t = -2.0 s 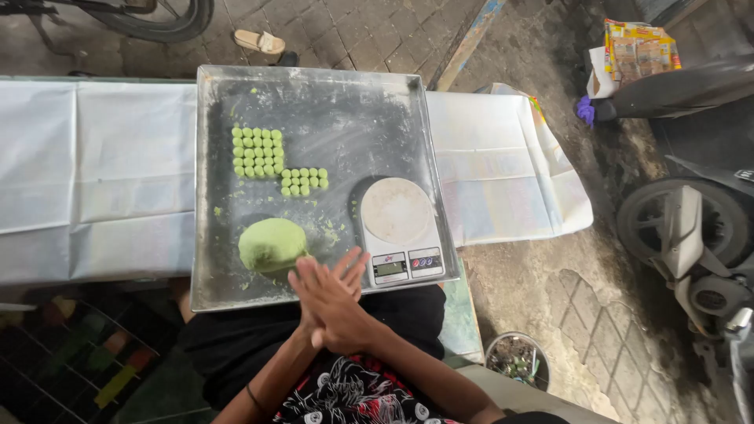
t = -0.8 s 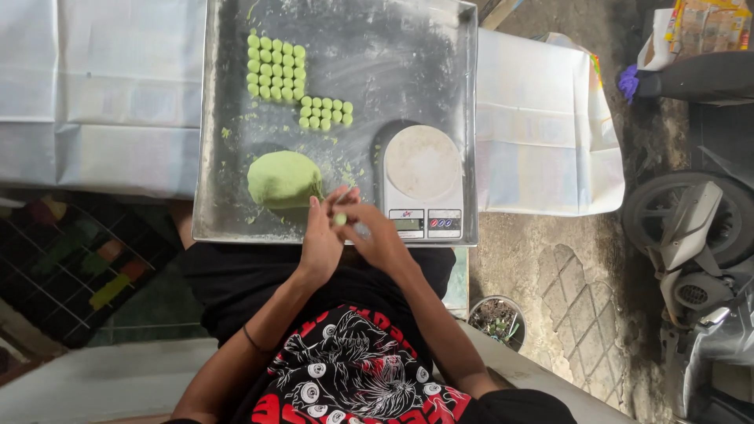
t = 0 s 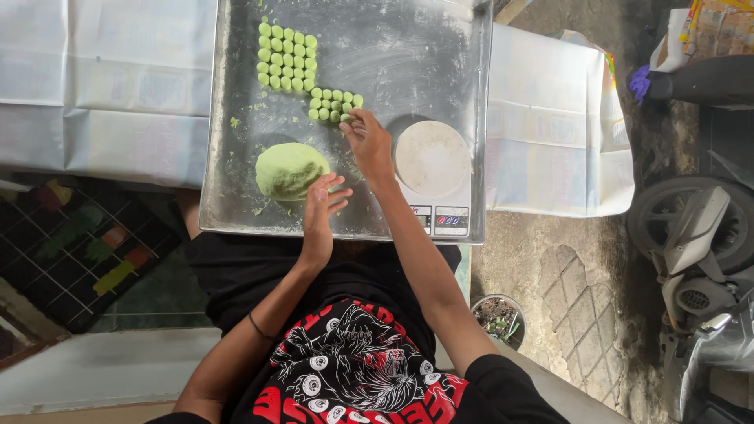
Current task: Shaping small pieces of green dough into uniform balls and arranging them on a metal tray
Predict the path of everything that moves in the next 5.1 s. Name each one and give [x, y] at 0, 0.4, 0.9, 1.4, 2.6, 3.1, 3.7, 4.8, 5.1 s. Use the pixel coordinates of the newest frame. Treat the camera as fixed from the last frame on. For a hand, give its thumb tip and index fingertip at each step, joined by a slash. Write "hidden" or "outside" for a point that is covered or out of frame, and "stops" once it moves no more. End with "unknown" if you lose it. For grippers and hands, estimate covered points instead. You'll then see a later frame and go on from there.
small green dough ball: hidden hidden hidden [341, 195] [433, 163] [424, 165] stops
left hand: [320, 191]/[333, 175] [313, 184]/[306, 157] stops
right hand: [342, 125]/[351, 112] [318, 188]/[327, 165] [321, 187]/[325, 176] [332, 198]/[336, 192] [444, 157]/[441, 158] [373, 175]/[374, 169] [330, 196]/[330, 189] [423, 167]/[426, 163] [423, 171]/[428, 162]

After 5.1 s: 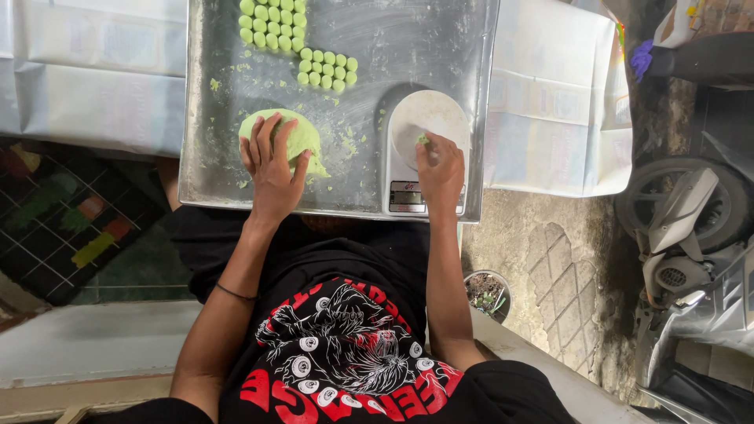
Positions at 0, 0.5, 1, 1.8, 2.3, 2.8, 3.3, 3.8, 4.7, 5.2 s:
small green dough ball: [422, 140] [421, 138] [421, 138] [379, 155] [340, 173] stops
left hand: [308, 153]/[296, 126] [308, 152]/[295, 124] [309, 152]/[296, 124] [343, 173]/[340, 142] [335, 166]/[333, 170] [341, 169]/[339, 156] [343, 173]/[340, 165] [346, 176]/[342, 167] [339, 168]/[336, 160] [338, 169]/[337, 166]
right hand: [420, 145]/[426, 135] [358, 159]/[362, 145] [335, 178]/[334, 173] [376, 155]/[385, 151] [338, 174]/[338, 167] [349, 170]/[356, 174] [350, 166]/[351, 163] [351, 164]/[347, 170] [342, 177]/[346, 167] [348, 169]/[357, 155]

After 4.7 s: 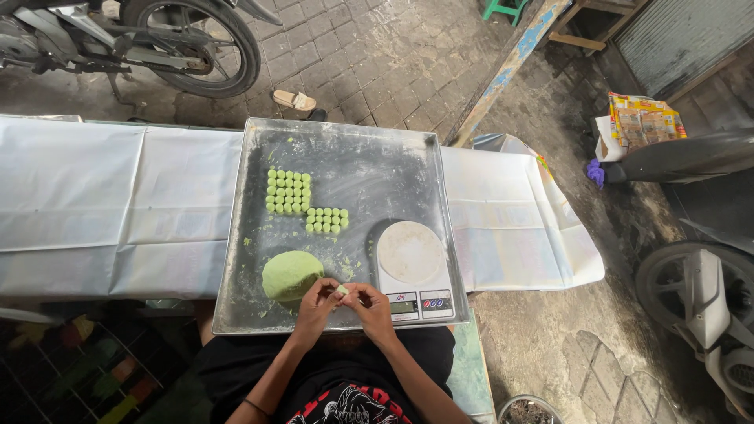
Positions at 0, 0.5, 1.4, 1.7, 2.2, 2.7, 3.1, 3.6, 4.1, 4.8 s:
left hand: [340, 291]/[338, 285] [339, 291]/[338, 289] [345, 295]/[345, 288] [342, 294]/[341, 287] [349, 295]/[346, 288] [342, 290]/[343, 292] [348, 293]/[348, 291] [341, 289]/[342, 292] [341, 290]/[343, 292] [328, 277]/[341, 274]
right hand: [341, 296]/[344, 288] [346, 289]/[353, 278] [350, 287]/[352, 284] [345, 292]/[347, 285] [351, 287]/[354, 289] [339, 300]/[345, 299] [352, 286]/[353, 287] [343, 297]/[349, 293] [344, 294]/[347, 286] [325, 303]/[332, 303]

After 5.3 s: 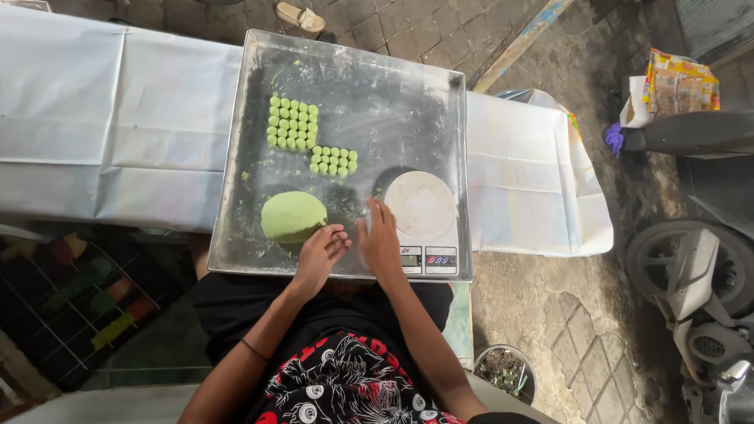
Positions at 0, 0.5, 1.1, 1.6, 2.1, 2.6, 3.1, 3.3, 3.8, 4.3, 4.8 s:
left hand: [328, 228]/[340, 228] [323, 225]/[341, 226] [352, 240]/[372, 228] [315, 226]/[364, 217] [337, 240]/[357, 218] [313, 320]/[316, 250] [304, 232]/[350, 223] [307, 296]/[318, 236] [296, 232]/[349, 219] [288, 231]/[342, 216] [301, 232]/[347, 220]
right hand: [360, 223]/[367, 202] [346, 225]/[351, 219] [339, 265]/[340, 217] [328, 303]/[326, 242] [338, 292]/[339, 235] [334, 297]/[336, 240] [332, 298]/[334, 240] [325, 299]/[329, 240] [330, 318]/[322, 258] [327, 291]/[330, 236] [312, 309]/[308, 244]

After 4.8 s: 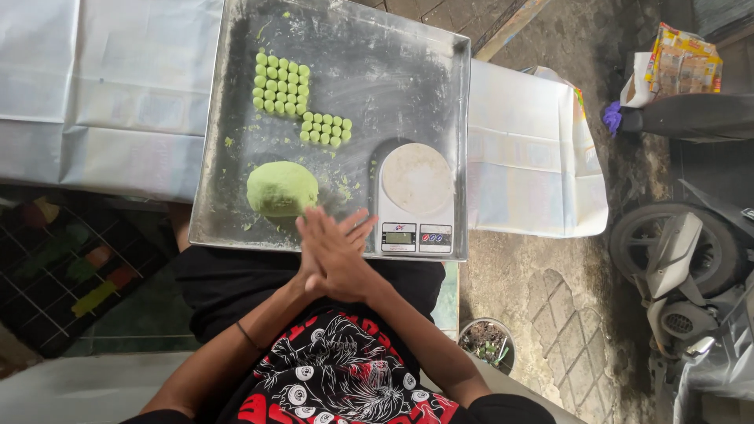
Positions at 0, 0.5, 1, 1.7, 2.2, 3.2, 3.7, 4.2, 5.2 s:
left hand: [292, 209]/[341, 196] [278, 208]/[332, 192] [281, 209]/[333, 196] [286, 210]/[339, 196] [290, 206]/[348, 201] [299, 264]/[314, 211] [290, 211]/[342, 198] [312, 214]/[356, 209] [311, 207]/[352, 204]
right hand: [304, 290]/[300, 221] [305, 296]/[300, 233] [315, 278]/[320, 217] [315, 296]/[306, 233] [324, 279]/[322, 221] [320, 286]/[318, 220] [323, 284]/[324, 220] [322, 274]/[323, 209] [323, 261]/[323, 214]

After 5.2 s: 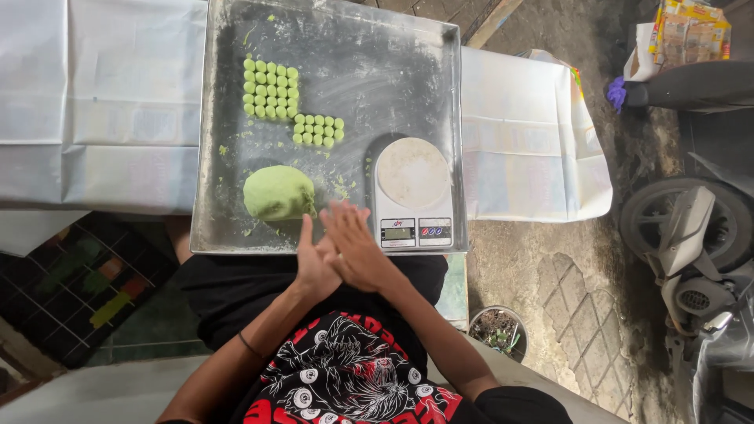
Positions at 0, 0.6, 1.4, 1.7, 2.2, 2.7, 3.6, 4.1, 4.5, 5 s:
small green dough ball: hidden [332, 244] [347, 149] [340, 148] stops
small green dough piece: hidden hidden hidden hidden hidden hidden hidden [335, 235] [425, 205] [410, 178]
left hand: [306, 211]/[347, 205] [302, 208]/[340, 201] [331, 210]/[322, 185] [330, 210]/[322, 186] [328, 211]/[324, 187] [312, 205]/[287, 179] [311, 208]/[287, 178] stops
right hand: [322, 263]/[319, 217] [328, 250]/[330, 235] [346, 152]/[351, 145] [338, 151]/[346, 145] [346, 179]/[349, 170] [311, 223]/[316, 205] [319, 231]/[315, 219] [336, 239]/[337, 235] [415, 206]/[416, 201] [402, 191]/[408, 178]

